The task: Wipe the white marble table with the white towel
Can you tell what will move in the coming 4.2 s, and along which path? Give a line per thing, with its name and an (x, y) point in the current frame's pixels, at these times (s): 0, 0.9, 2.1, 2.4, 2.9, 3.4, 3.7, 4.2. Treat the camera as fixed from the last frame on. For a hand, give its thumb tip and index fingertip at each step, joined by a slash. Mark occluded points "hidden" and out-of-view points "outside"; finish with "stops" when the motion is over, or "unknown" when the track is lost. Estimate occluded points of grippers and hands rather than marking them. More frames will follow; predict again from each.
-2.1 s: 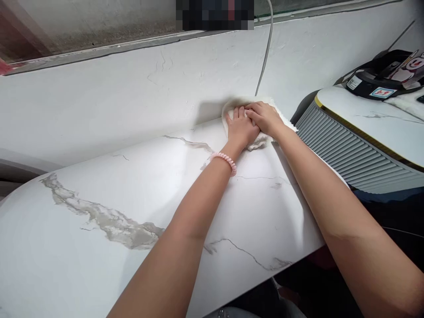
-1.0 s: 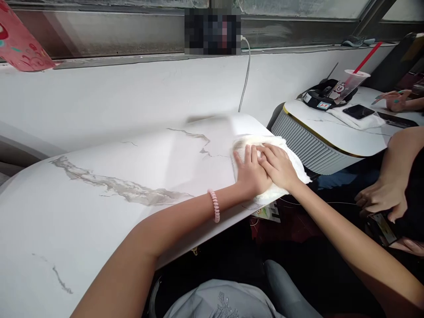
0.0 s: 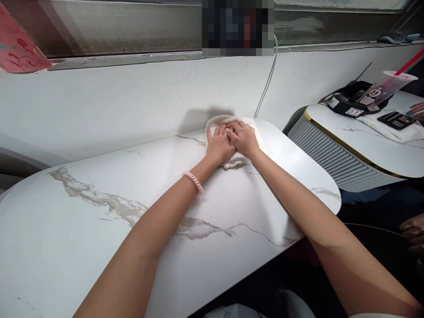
white towel: (232, 141) (231, 142) (211, 205) (196, 166) (195, 145) (198, 147) (197, 158) (211, 229)
left hand: (236, 141)/(234, 128) (233, 141)/(229, 129) (211, 204)/(210, 178) (197, 164)/(198, 148) (192, 141)/(193, 130) (192, 145)/(194, 133) (195, 158)/(195, 143) (210, 223)/(206, 193)
right hand: (228, 130)/(225, 130) (225, 132)/(222, 130) (199, 194)/(198, 180) (187, 154)/(187, 151) (183, 132)/(184, 133) (184, 137)/(185, 137) (187, 150)/(186, 149) (192, 224)/(194, 204)

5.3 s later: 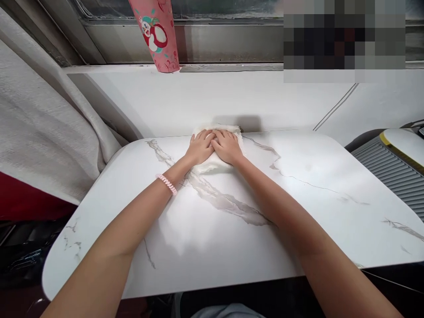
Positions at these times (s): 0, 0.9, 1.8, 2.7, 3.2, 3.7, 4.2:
white towel: (216, 148) (206, 174) (158, 176) (152, 152) (119, 209) (122, 238) (173, 154)
left hand: (214, 144)/(218, 135) (203, 173)/(207, 158) (154, 173)/(162, 158) (147, 150)/(154, 140) (108, 210)/(115, 186) (119, 235)/(123, 205) (171, 151)/(176, 140)
right hand: (214, 140)/(210, 134) (200, 170)/(201, 155) (146, 170)/(152, 155) (139, 148)/(146, 137) (94, 216)/(100, 190) (107, 240)/(109, 209) (166, 149)/(170, 137)

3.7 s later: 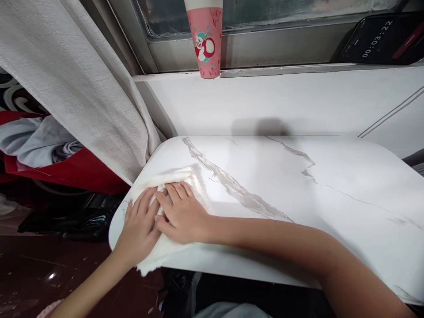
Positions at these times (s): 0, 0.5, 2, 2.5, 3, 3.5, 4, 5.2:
white towel: (164, 217) (204, 152) (243, 245) (258, 163) (265, 146) (268, 155) (310, 239) (302, 147)
left hand: (161, 214)/(166, 190) (203, 148)/(207, 139) (236, 241)/(243, 210) (260, 161)/(259, 148) (263, 141)/(265, 133) (268, 152)/(268, 141) (311, 236)/(307, 204) (307, 141)/(304, 133)
right hand: (155, 215)/(156, 191) (199, 146)/(203, 136) (238, 251)/(233, 213) (259, 159)/(256, 146) (265, 138)/(260, 130) (268, 149)/(265, 139) (310, 239)/(299, 207) (303, 134)/(296, 136)

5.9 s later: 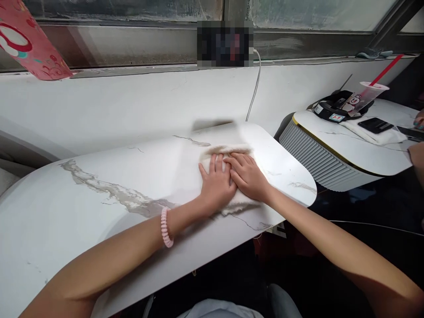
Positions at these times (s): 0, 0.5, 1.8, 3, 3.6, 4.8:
white towel: (231, 179) (265, 191) (236, 134) (284, 172) (249, 136) (246, 144)
left hand: (234, 175)/(230, 159) (266, 187)/(264, 169) (237, 130)/(235, 125) (290, 172)/(284, 157) (249, 132)/(247, 126) (248, 140)/(246, 131)
right hand: (231, 170)/(223, 162) (263, 181)/(255, 169) (235, 128)/(229, 125) (285, 166)/(275, 157) (246, 129)/(241, 126) (248, 139)/(241, 131)

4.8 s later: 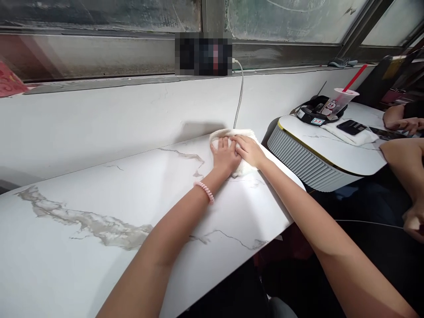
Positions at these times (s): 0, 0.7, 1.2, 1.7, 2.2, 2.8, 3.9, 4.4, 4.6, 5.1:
white towel: (236, 153) (233, 228) (193, 198) (171, 159) (172, 164) (149, 288) (96, 187) (83, 189) (71, 221) outside
left hand: (237, 149)/(234, 140) (239, 226)/(231, 197) (194, 195)/(192, 174) (169, 153)/(174, 144) (167, 159)/(169, 147) (147, 278)/(152, 237) (86, 182)/(97, 167) (73, 187)/(80, 171) (56, 222)/(66, 198) outside
right hand: (237, 148)/(229, 140) (230, 226)/(220, 201) (189, 191)/(182, 177) (168, 150)/(164, 144) (165, 156)/(164, 145) (137, 284)/(142, 237) (80, 178)/(84, 167) (65, 184)/(67, 173) (46, 221)/(50, 201) outside

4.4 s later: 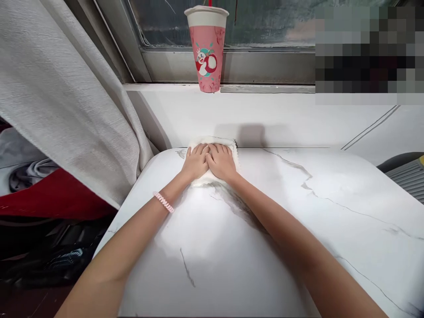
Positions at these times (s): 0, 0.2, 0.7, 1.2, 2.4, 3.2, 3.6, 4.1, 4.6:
white towel: (211, 162) (208, 182) (170, 269) (175, 177) (164, 178) (169, 235) (201, 165) (210, 157) (213, 191)
left hand: (209, 158)/(210, 148) (203, 179)/(205, 164) (158, 259)/(168, 222) (173, 173)/(179, 163) (159, 175)/(164, 162) (164, 230)/(166, 202) (197, 162)/(200, 151) (207, 153)/(209, 145) (206, 188)/(207, 171)
right hand: (209, 155)/(207, 147) (203, 176)/(202, 163) (154, 267)/(158, 225) (169, 172)/(171, 157) (151, 176)/(154, 161) (159, 237)/(157, 209) (195, 161)/(195, 149) (206, 152)/(205, 142) (207, 189)/(203, 173)

